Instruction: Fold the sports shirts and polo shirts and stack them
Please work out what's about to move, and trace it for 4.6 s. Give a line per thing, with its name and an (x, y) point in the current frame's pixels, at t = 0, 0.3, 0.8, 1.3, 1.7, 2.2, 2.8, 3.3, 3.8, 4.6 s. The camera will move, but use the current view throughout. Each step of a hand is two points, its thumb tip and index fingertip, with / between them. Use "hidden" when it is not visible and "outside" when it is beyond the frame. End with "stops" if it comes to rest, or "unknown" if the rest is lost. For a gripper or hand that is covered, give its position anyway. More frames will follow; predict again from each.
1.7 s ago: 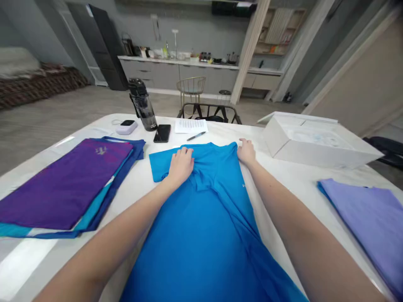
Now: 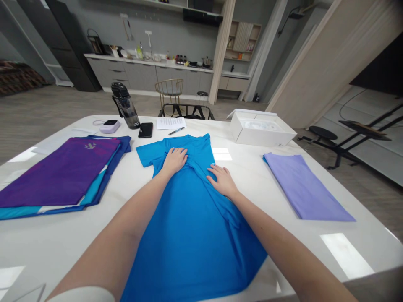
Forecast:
bright blue sports shirt: (192, 197) (188, 200) (188, 203) (190, 204) (190, 207) (183, 208) (185, 208) (184, 204) (180, 202) (182, 193)
left hand: (187, 155)/(188, 150) (197, 178)/(201, 170) (201, 191)/(204, 180) (199, 183)/(204, 175) (203, 183)/(208, 180) (193, 197)/(200, 193) (194, 227)/(200, 214) (196, 249)/(204, 223) (192, 231)/(198, 215) (141, 149)/(138, 144)
right hand: (208, 177)/(207, 170) (208, 176)/(208, 169) (215, 178)/(216, 178) (243, 235)/(249, 238) (245, 275)/(240, 264) (205, 301)/(203, 291) outside/(208, 299) (206, 234)/(208, 234) (188, 165)/(188, 163) (185, 165)/(186, 164)

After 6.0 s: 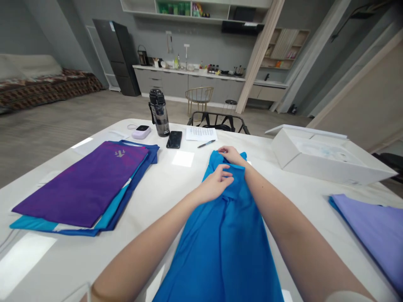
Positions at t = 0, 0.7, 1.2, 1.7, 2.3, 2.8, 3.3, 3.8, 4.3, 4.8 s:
bright blue sports shirt: (222, 218) (225, 225) (231, 223) (227, 228) (226, 247) (225, 255) (231, 275) (237, 281) (244, 296) outside
left hand: (236, 179)/(234, 171) (226, 200)/(227, 190) (240, 198)/(242, 195) (238, 203)/(238, 190) (237, 204)/(238, 190) (229, 211)/(230, 203) (203, 284)/(200, 270) outside outside unknown
right hand: (220, 153)/(218, 152) (237, 178)/(239, 178) (252, 167)/(250, 169) (248, 173)/(250, 167) (244, 204)/(241, 196) (242, 215)/(239, 203) (236, 229)/(231, 216) (211, 270)/(206, 264) outside outside

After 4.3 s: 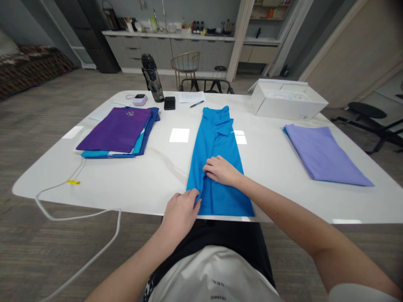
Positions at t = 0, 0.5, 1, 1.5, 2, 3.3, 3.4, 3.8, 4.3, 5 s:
left hand: (197, 199)/(197, 199) (215, 208)/(221, 206) (228, 221)/(233, 210) (216, 199)/(219, 192) (222, 152)/(223, 144) (204, 107)/(203, 104) (209, 111)/(209, 107) (218, 127)/(216, 121) (218, 127)/(216, 121) (217, 156)/(218, 145)
right hand: (208, 172)/(207, 173) (216, 179)/(211, 172) (229, 176)/(224, 178) (222, 177)/(220, 170) (228, 144)/(228, 144) (230, 113)/(230, 115) (230, 113)/(231, 113) (225, 125)/(224, 119) (226, 147)/(225, 136) (225, 146)/(225, 137)

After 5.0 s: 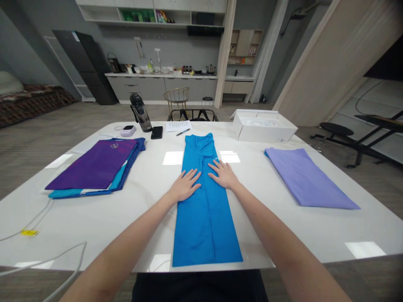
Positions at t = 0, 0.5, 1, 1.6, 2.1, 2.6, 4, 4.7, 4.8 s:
bright blue sports shirt: (204, 189) (205, 187) (203, 187) (202, 186) (201, 185) (202, 173) (202, 153) (201, 157) (201, 156)
left hand: (201, 186)/(202, 173) (192, 210)/(195, 194) (173, 236)/(186, 241) (179, 256)/(187, 256) (185, 225)/(188, 222) (187, 176)/(191, 175) (188, 132)/(187, 130) (200, 140)/(198, 136) (200, 142)/(199, 138)
right hand: (209, 173)/(209, 163) (210, 195)/(208, 181) (234, 231)/(231, 235) (236, 251)/(230, 250) (228, 228)/(224, 225) (220, 179)/(222, 182) (212, 131)/(212, 132) (201, 139)/(203, 135) (202, 139)/(203, 135)

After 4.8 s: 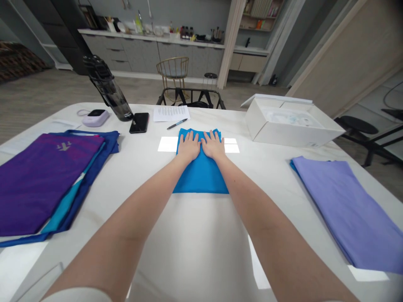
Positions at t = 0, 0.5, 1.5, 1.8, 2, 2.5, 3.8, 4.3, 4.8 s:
bright blue sports shirt: (201, 163) (201, 161) (201, 162) (201, 164) (200, 164) (200, 168) (201, 217) (203, 209) (202, 204)
left hand: (201, 143)/(200, 135) (202, 159)/(201, 149) (200, 167)/(200, 157) (200, 189)/(198, 171) (196, 198)/(195, 178) (167, 201)/(176, 192) (171, 238)/(172, 233) (197, 230)/(197, 217) (178, 171)/(171, 162)
right hand: (203, 139)/(205, 132) (203, 144)/(205, 137) (206, 179)/(211, 166) (206, 181)/(210, 166) (205, 188)/(208, 172) (227, 192)/(230, 191) (233, 224)/(236, 215) (221, 173)/(227, 168) (215, 165)/(218, 161)

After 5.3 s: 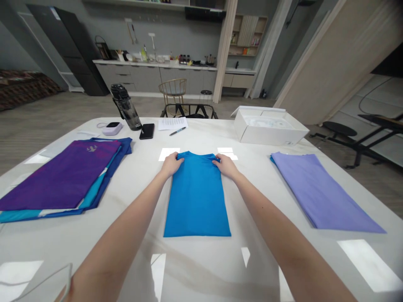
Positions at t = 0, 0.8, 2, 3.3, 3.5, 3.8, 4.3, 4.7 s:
bright blue sports shirt: (198, 192) (251, 184) (329, 190) (307, 190) (311, 186) stops
left hand: (183, 158)/(181, 160) (266, 169)/(263, 165) (322, 154)/(318, 154) (309, 200)/(305, 186) (280, 196)/(283, 192) (231, 202)/(235, 203) (132, 176)/(137, 171) (78, 166)/(74, 161)
right hand: (214, 161)/(214, 159) (324, 180)/(315, 175) (376, 154)/(372, 151) (308, 175)/(304, 169) (288, 182)/(281, 178) (237, 197)/(230, 198) (167, 194)/(165, 194) (151, 196)/(152, 198)

